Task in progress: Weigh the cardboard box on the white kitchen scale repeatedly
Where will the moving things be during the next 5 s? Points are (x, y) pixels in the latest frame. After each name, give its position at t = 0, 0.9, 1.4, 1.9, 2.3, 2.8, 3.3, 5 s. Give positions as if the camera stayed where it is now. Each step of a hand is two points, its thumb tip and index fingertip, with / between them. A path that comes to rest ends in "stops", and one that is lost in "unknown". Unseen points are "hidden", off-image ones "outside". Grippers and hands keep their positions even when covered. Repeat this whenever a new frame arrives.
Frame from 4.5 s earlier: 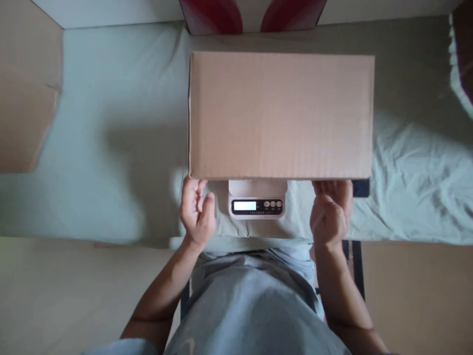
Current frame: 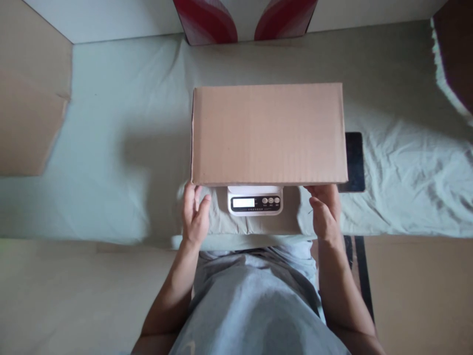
small brown cardboard box: (269, 135) (265, 51) (256, 83) (252, 82) (283, 56) (267, 132) (267, 134) (259, 84)
left hand: (208, 195)/(201, 178) (202, 131)/(201, 101) (204, 137)/(198, 118) (207, 138)/(202, 117) (191, 162)/(198, 130) (204, 204)/(200, 178) (201, 195)/(207, 183) (204, 134)/(202, 119)
right hand: (311, 197)/(311, 179) (329, 125)/(318, 100) (312, 128)/(299, 112) (306, 132)/(294, 112) (358, 167)/(341, 130) (331, 209)/(316, 177) (326, 197)/(312, 178) (316, 129)/(308, 114)

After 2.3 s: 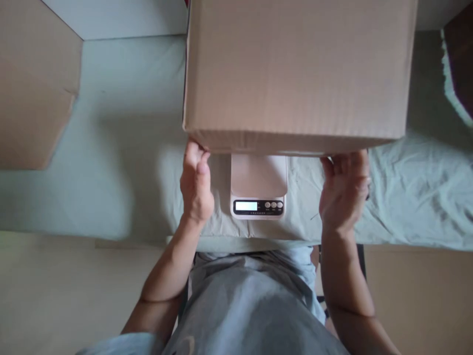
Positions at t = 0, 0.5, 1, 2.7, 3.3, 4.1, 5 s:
small brown cardboard box: (297, 64) (274, 137) (274, 138) (268, 88) (268, 87) (273, 140) (272, 139)
left hand: (198, 164)/(206, 133) (207, 207)/(205, 180) (204, 196)/(210, 185) (210, 136)/(208, 121) (191, 104)/(210, 96) (191, 185)/(195, 155) (184, 191)/(192, 170)
right hand: (366, 178)/(350, 139) (335, 217)/(321, 184) (331, 204)/(316, 185) (322, 135)/(314, 120) (332, 117)/(309, 108) (346, 187)/(334, 163) (363, 191)/(334, 172)

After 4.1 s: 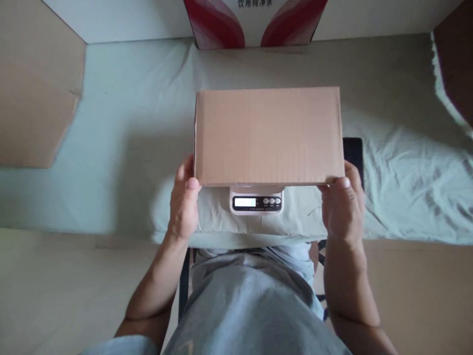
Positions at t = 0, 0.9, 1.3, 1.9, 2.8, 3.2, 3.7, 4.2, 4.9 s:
small brown cardboard box: (269, 137) (268, 136) (278, 82) (262, 88) (278, 67) (276, 126) (274, 132) (276, 131) (276, 69)
left hand: (192, 180)/(196, 152) (185, 185)/(193, 166) (190, 166)/(189, 130) unknown
right hand: (339, 181)/(328, 159) (355, 185)/(328, 167) (385, 160)/(351, 135) (336, 121)/(305, 116) (372, 102)/(340, 105) (361, 169)/(337, 158) (372, 169)/(329, 157) (336, 176)/(320, 172) (351, 120)/(333, 107)

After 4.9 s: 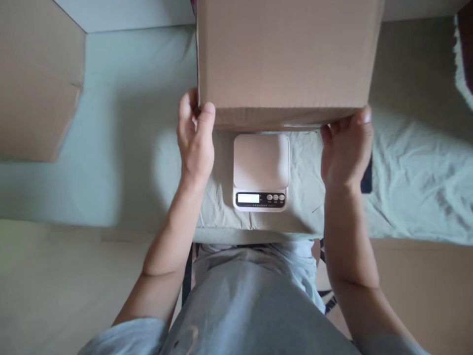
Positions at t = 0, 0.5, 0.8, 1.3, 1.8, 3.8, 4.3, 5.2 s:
small brown cardboard box: (287, 54) (273, 79) (272, 79) (270, 81) (271, 80) (276, 144) (298, 62) (272, 85)
left hand: (212, 102)/(205, 87) (216, 104)/(215, 99) (199, 115)/(209, 103) (212, 126)/(219, 117) (215, 127)/(221, 121) (201, 187)/(205, 169) (198, 157)/(201, 123) (205, 128)/(206, 117)
right hand: (366, 111)/(345, 98) (335, 109)/(314, 103) (347, 118)/(322, 103) (329, 127)/(314, 109) (322, 128)/(309, 112) unknown

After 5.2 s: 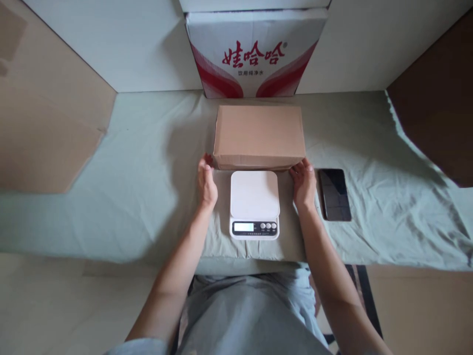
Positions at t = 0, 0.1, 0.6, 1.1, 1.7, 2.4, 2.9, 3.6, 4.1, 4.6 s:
small brown cardboard box: (259, 136) (259, 136) (260, 135) (271, 161) (263, 176) (263, 176) (276, 118) (263, 135) stops
left hand: (206, 167)/(207, 156) (207, 167)/(207, 156) (215, 169)/(216, 153) (207, 217)/(213, 189) (203, 221)/(203, 198) (199, 228)/(205, 203) (212, 170)/(215, 147) (207, 181)/(217, 166) (222, 198)/(230, 183) (207, 152)/(224, 142)
right hand: (310, 166)/(300, 155) (310, 166)/(300, 155) (305, 168)/(291, 153) (329, 219)/(311, 190) (322, 225)/(307, 198) (325, 222)/(312, 199) (325, 170)/(312, 152) (313, 186)/(304, 172) (293, 205)/(285, 189) (314, 159)/(297, 144)

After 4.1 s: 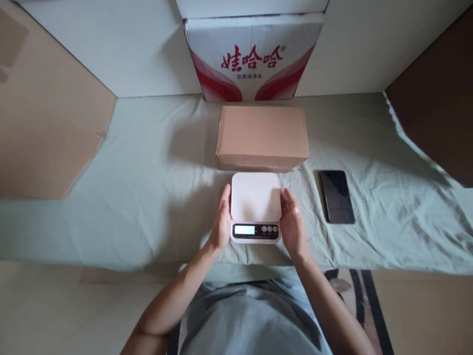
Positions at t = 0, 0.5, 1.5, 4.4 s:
small brown cardboard box: (262, 137) (263, 139) (266, 177) (261, 136)
left hand: (222, 202)/(230, 186) (206, 155)/(223, 145) (203, 216)/(214, 202) (213, 169)/(214, 153)
right hand: (295, 208)/(285, 192) (315, 161)/(297, 146) (331, 229)/(312, 198) (304, 167)/(293, 154)

